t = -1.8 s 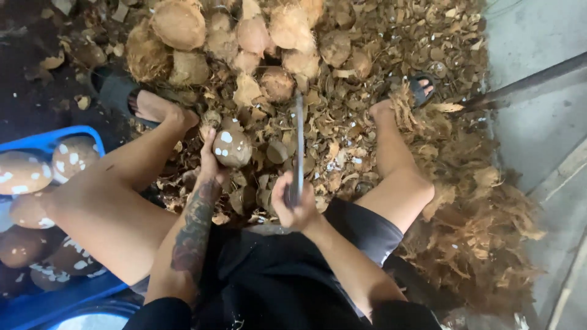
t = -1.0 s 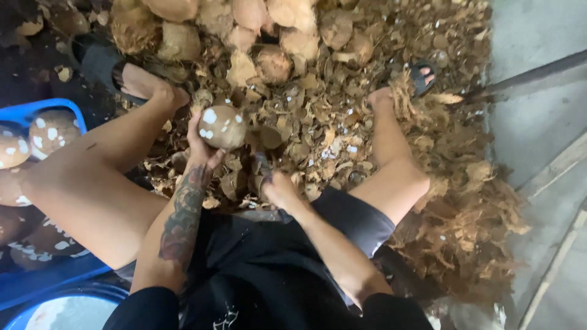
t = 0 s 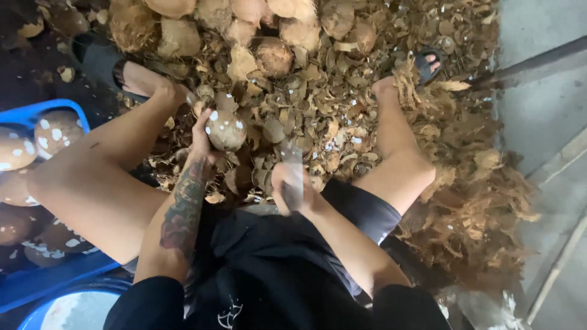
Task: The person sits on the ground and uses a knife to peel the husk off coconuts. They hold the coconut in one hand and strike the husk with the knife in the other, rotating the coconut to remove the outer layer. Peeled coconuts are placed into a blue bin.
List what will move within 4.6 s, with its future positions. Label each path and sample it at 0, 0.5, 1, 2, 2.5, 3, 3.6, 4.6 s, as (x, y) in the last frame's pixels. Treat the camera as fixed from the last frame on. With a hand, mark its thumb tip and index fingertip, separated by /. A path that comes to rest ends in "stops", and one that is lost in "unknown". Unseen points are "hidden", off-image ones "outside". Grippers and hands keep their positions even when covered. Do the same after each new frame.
peeled coconut with white spots: (226, 130) (237, 142) (230, 135) (227, 131) (226, 128) (227, 127) (233, 129) (238, 133)
curved knife with dark handle: (293, 174) (301, 141) (296, 145) (262, 166) (252, 155) (298, 161) (290, 185) (304, 135)
left hand: (208, 110)/(225, 115) (226, 119)/(237, 127) (208, 115)/(229, 110) (203, 110)/(219, 109) (212, 106)/(231, 112) (211, 108)/(225, 113) (220, 107)/(233, 112) (218, 111)/(235, 114)
right hand: (269, 183)/(272, 184) (269, 197)/(271, 193) (280, 180)/(283, 185) (263, 193)/(263, 196) (268, 193)/(272, 182) (269, 193)/(278, 196) (269, 192)/(275, 184) (276, 183)/(282, 189)

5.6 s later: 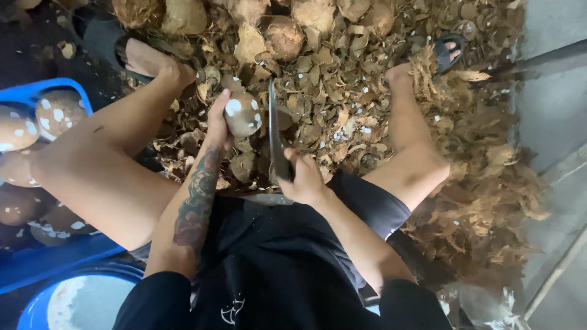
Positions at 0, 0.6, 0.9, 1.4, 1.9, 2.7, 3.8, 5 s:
peeled coconut with white spots: (243, 115) (243, 125) (247, 131) (246, 121) (246, 117) (245, 110) (149, 44) (16, 134)
curved knife with dark handle: (276, 138) (308, 119) (268, 146) (280, 134) (293, 121) (298, 111) hidden hidden
left hand: (229, 85)/(238, 92) (223, 99)/(247, 102) (237, 104)/(245, 104) (231, 95)/(254, 99) (224, 89)/(257, 96) (227, 90)/(247, 93) (112, 39)/(129, 33) (18, 159)/(20, 160)
right hand: (279, 178)/(279, 161) (289, 157)/(292, 167) (276, 178)/(276, 173) (280, 172)/(284, 161) (286, 159)/(290, 153) (289, 142)/(291, 140) (159, 70)/(172, 20) (45, 124)/(41, 114)

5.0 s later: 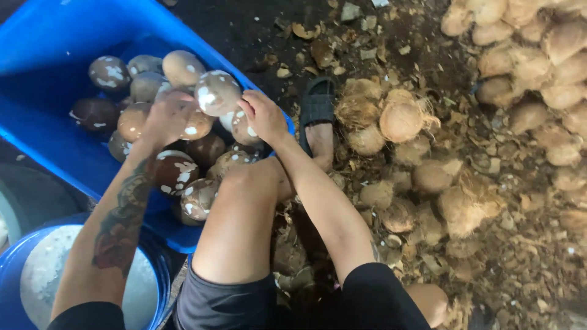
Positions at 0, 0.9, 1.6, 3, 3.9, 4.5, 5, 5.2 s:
curved knife with dark handle: hidden (349, 272) (355, 255) (392, 303) (344, 275) (369, 286) outside outside
hairy brown coconut: (356, 110) (362, 108) (369, 108) (342, 229) (333, 227) (335, 250) (338, 238) (335, 224)
left hand: (198, 103)/(194, 100) (344, 123)/(346, 96) (368, 102)/(370, 100) (352, 212)/(348, 218) (349, 210)/(341, 210) (354, 235)/(349, 239) (347, 213)/(350, 216) (331, 209)/(340, 209)
right hand: (237, 104)/(242, 96) (387, 270)/(393, 276) (380, 271)/(390, 267) (352, 325)/outside (325, 306)/(323, 316) (344, 295)/(345, 298) outside outside

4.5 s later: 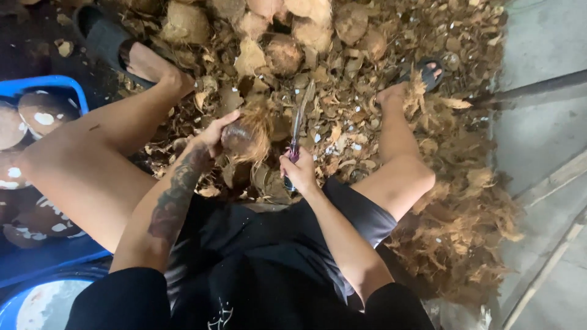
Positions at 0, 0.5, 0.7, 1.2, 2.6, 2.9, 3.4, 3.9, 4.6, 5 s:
curved knife with dark handle: (296, 133) (366, 124) (396, 212) (360, 194) (260, 149) (290, 126) (248, 148) (253, 115) (287, 122) (286, 184)
hairy brown coconut: (245, 136) (238, 126) (223, 119) (215, 113) (212, 115) (210, 105) (220, 114) (200, 92) (223, 102) (221, 112)
left hand: (233, 109)/(249, 118) (211, 100)/(228, 100) (198, 111)/(214, 104) (187, 103)/(202, 98) (184, 109)/(201, 104) (181, 102)/(196, 98) (194, 106)/(208, 100) (168, 98)/(187, 88) (194, 98)/(212, 97) (193, 101)/(200, 106)
right hand: (281, 158)/(284, 159) (295, 168)/(296, 177) (289, 179)/(288, 183) (266, 191)/(265, 193) (258, 180)/(261, 181) (265, 176)/(267, 181) (251, 185)/(252, 189) (230, 173)/(234, 185) (258, 177)/(260, 184) (290, 190)/(290, 191)

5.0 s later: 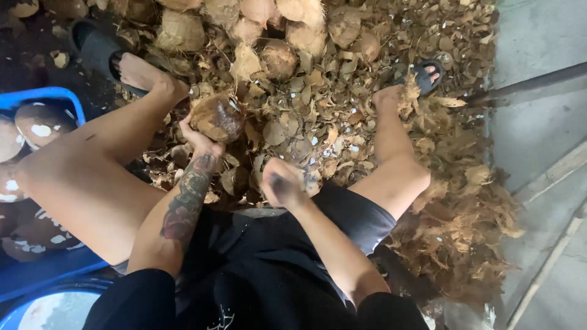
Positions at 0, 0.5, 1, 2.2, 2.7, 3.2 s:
curved knife with dark handle: (286, 188) (299, 132) (277, 154) (405, 176) (260, 154) (324, 202)
hairy brown coconut: (218, 119) (217, 115) (232, 127) (223, 116) (227, 121) (222, 118)
left hand: (190, 109)/(197, 114) (188, 101)/(202, 98) (207, 100)/(223, 96) (188, 106)/(216, 102) (195, 117)/(216, 111) (192, 109)/(213, 105)
right hand: (290, 193)/(290, 195) (264, 187)/(266, 195) (271, 180)/(272, 186) (292, 213)/(301, 214) (261, 191)/(265, 193) (259, 182)/(263, 180)

